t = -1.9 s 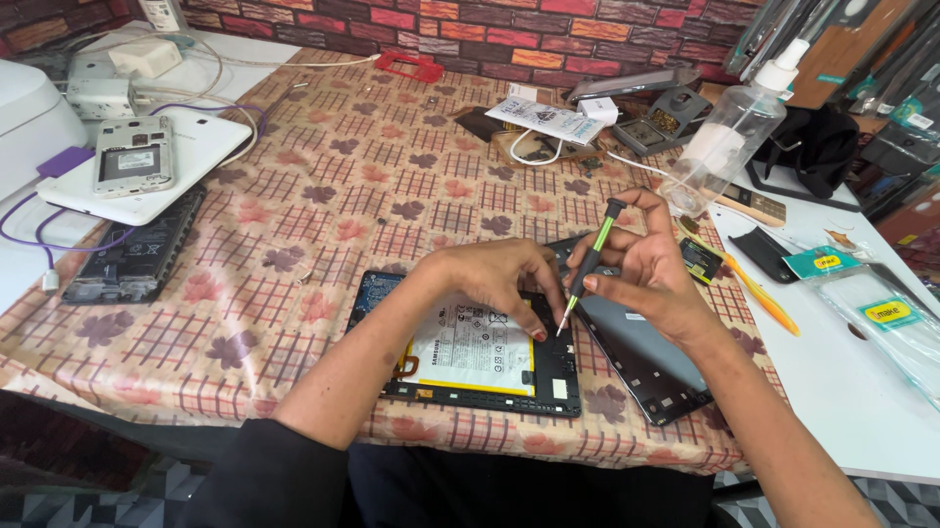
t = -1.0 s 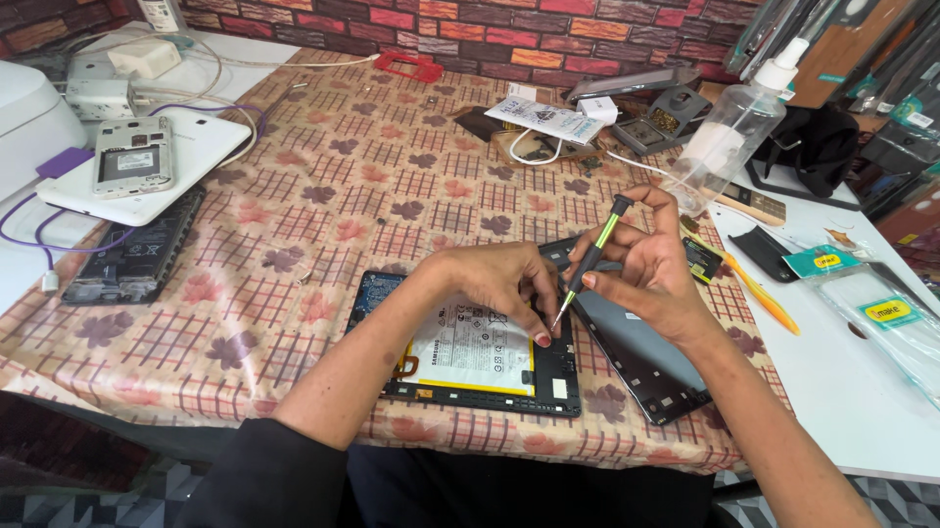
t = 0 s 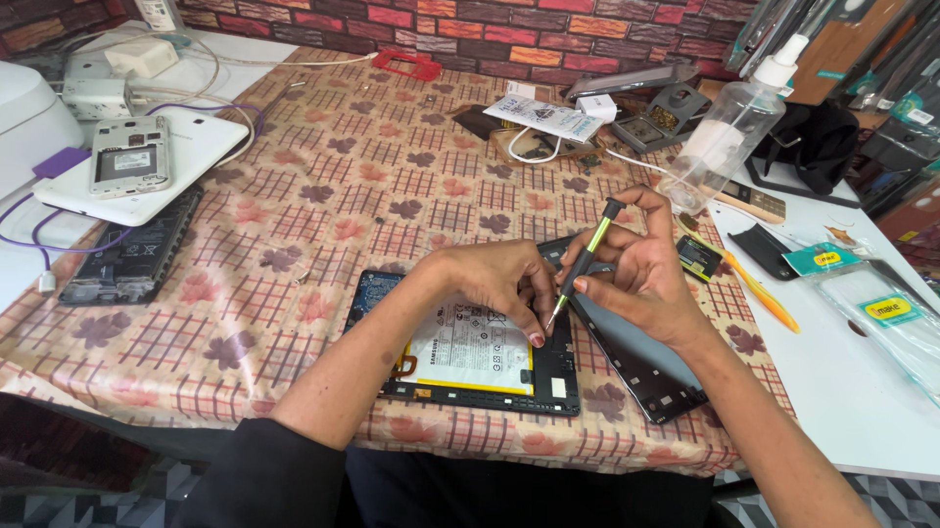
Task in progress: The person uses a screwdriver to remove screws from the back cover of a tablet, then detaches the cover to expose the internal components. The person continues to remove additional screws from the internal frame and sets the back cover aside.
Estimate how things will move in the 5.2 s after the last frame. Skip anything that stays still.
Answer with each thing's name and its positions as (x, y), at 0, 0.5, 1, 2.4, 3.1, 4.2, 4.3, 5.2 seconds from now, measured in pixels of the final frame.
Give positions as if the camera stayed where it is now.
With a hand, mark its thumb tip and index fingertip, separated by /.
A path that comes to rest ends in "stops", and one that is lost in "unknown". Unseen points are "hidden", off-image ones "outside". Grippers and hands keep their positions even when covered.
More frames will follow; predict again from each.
green and black screwdriver: (585, 260) (587, 258) (586, 258) (582, 273) (586, 287) (585, 279) (590, 280) (598, 255)
right hand: (578, 280)/(613, 204) (581, 282)/(621, 202) (580, 281)/(621, 201) (580, 295)/(604, 215) (579, 307)/(613, 241) (575, 294)/(616, 234) (574, 286)/(616, 226) (598, 272)/(637, 199)

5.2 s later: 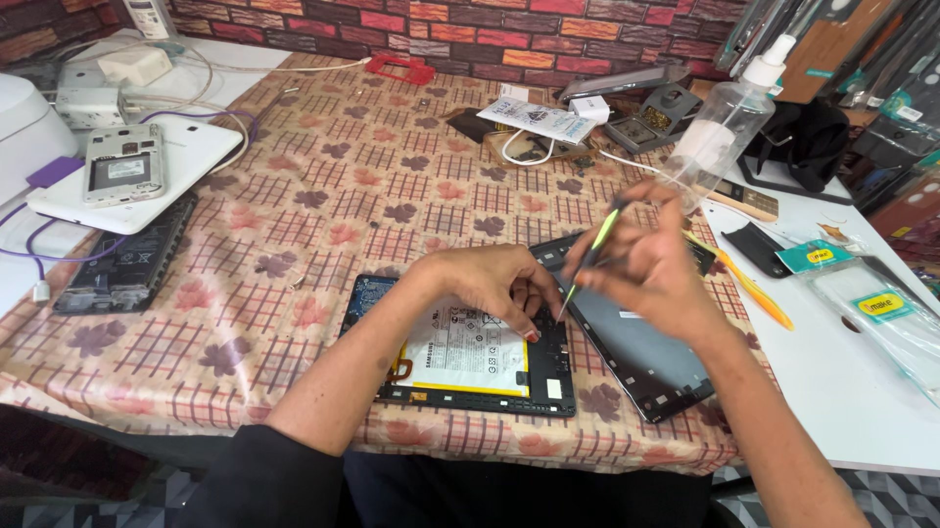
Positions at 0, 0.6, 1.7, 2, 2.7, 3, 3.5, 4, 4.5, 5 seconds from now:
green and black screwdriver: (590, 255) (647, 229) (555, 286) (553, 287) (555, 290) (556, 302) (555, 305) (559, 303) (555, 311) (592, 250)
left hand: (529, 342)/(553, 320) (528, 345)/(557, 320) (529, 341)/(530, 317) (527, 339)/(531, 315) (530, 340)/(534, 314) (526, 339)/(539, 321) (527, 338)/(546, 319) (524, 341)/(525, 319) (525, 337)/(547, 320) (530, 346)/(556, 322)
right hand: (591, 273)/(628, 200) (639, 252)/(679, 185) (555, 308)/(575, 224) (552, 310)/(573, 227) (553, 315)/(575, 227) (559, 327)/(579, 249) (549, 325)/(578, 256) (558, 317)/(590, 253) (560, 320)/(588, 264) (593, 270)/(634, 193)

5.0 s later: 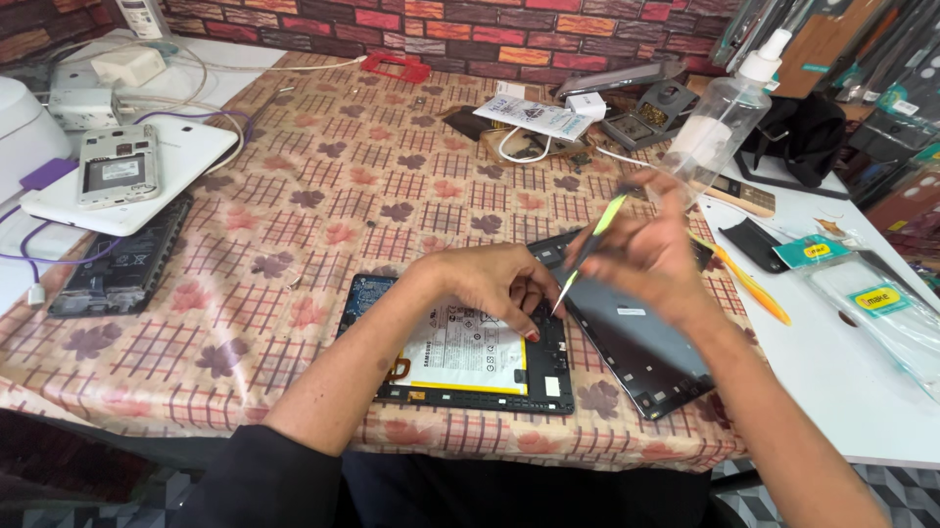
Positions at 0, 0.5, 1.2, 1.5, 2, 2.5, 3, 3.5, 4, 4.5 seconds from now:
green and black screwdriver: (589, 246) (648, 220) (589, 295) (563, 309) (560, 317) (559, 317) (557, 320) (587, 281) (604, 248) (607, 247)
left hand: (528, 343)/(554, 319) (527, 351)/(557, 318) (528, 358)/(560, 322) (540, 366)/(538, 326) (543, 374)/(536, 330) (543, 372)/(537, 330) (540, 369)/(542, 327) (542, 363)/(566, 342) (559, 346)/(566, 335) (562, 343)/(570, 333)
right hand: (590, 267)/(631, 190) (642, 239)/(673, 172) (594, 314)/(590, 216) (568, 339)/(557, 246) (566, 347)/(553, 252) (566, 347)/(552, 253) (564, 349)/(552, 255) (588, 305)/(607, 208) (600, 270)/(641, 181) (598, 271)/(642, 184)

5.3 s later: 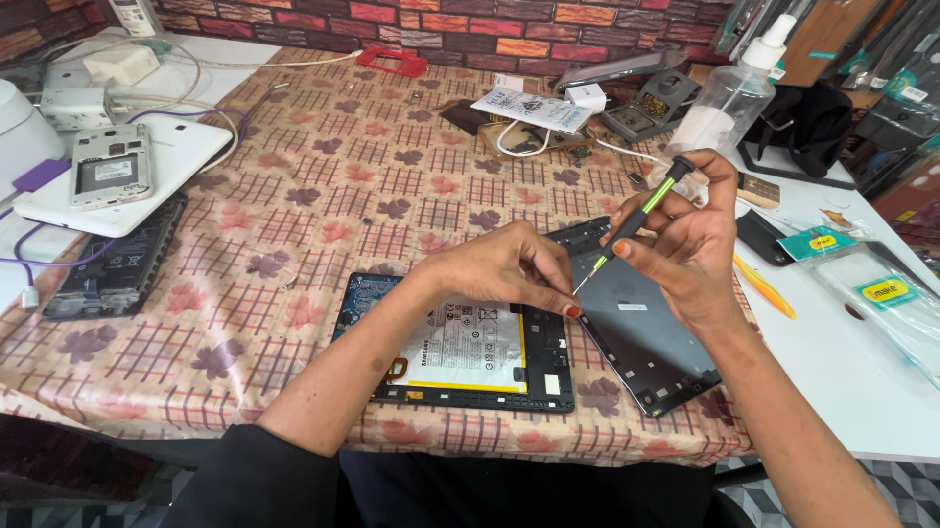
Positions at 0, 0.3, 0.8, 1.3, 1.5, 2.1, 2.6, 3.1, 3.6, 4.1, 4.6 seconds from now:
green and black screwdriver: (633, 223) (637, 224) (633, 227) (630, 229) (630, 229) (622, 259) (578, 324) (573, 332) (578, 337) (594, 350) (588, 331)
left hand: (567, 317)/(574, 307) (566, 315)/(575, 305) (567, 321)/(578, 310) (566, 325)/(572, 315) (566, 325)/(573, 315) (547, 351)/(576, 320) (546, 388)/(556, 340) (544, 386)/(559, 339) (544, 389)/(566, 337) (537, 386)/(570, 331) (537, 385)/(560, 336)
right hand: (617, 248)/(682, 164) (623, 249)/(690, 166) (617, 251)/(682, 166) (616, 252)/(680, 169) (616, 254)/(678, 167) (618, 289)/(650, 186) (588, 350)/(594, 258) (584, 359)/(583, 270) (581, 370)/(592, 284) (597, 378)/(621, 313) (574, 377)/(602, 282)

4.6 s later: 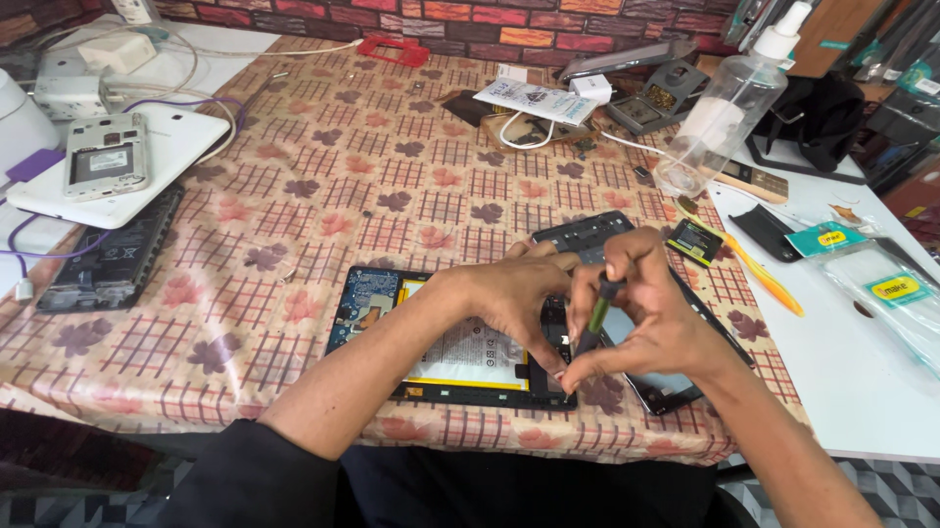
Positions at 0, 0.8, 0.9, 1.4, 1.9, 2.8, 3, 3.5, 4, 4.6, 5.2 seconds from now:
green and black screwdriver: (592, 329) (592, 344) (609, 348) (594, 324) (590, 340) (579, 334) (581, 326) (568, 320) (665, 195) stops
left hand: (539, 382)/(562, 333) (540, 384)/(564, 328) (544, 384)/(570, 329) (547, 382)/(584, 316) (543, 382)/(583, 319) (526, 369)/(568, 316) (531, 375)/(567, 320) (527, 376)/(565, 311) (526, 349)/(568, 304) (537, 330)/(565, 288) (546, 302)/(559, 275)
right hand: (577, 375)/(607, 279) (598, 371)/(612, 305) (613, 372)/(631, 317) (578, 354)/(609, 271) (595, 357)/(605, 284) (587, 365)/(598, 281) (579, 365)/(591, 273) (571, 328)/(588, 236) (655, 214)/(716, 148) (649, 216)/(708, 152) (647, 218)/(703, 154)

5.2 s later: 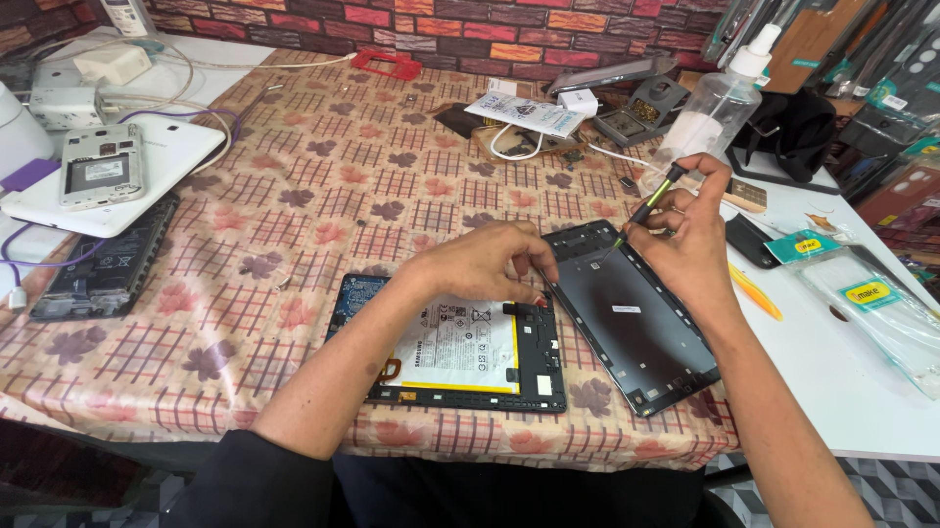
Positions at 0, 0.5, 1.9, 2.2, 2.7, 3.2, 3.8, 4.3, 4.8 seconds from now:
green and black screwdriver: (645, 210) (568, 282) (536, 316) (535, 316) (538, 316) (536, 320) (552, 346) (561, 351) (548, 347)
left hand: (536, 308)/(549, 282) (517, 352)/(547, 303) (509, 347)/(533, 289) (509, 345)/(536, 287) (510, 343)/(534, 290) (510, 346)/(540, 298) (512, 354)/(548, 306) stops
right hand: (633, 228)/(684, 167) (562, 298)/(584, 211) (537, 337)/(547, 249) (535, 338)/(543, 249) (541, 336)/(550, 248) (542, 343)/(553, 252) (531, 378)/(565, 293) (574, 372)/(585, 323) (547, 377)/(571, 301)

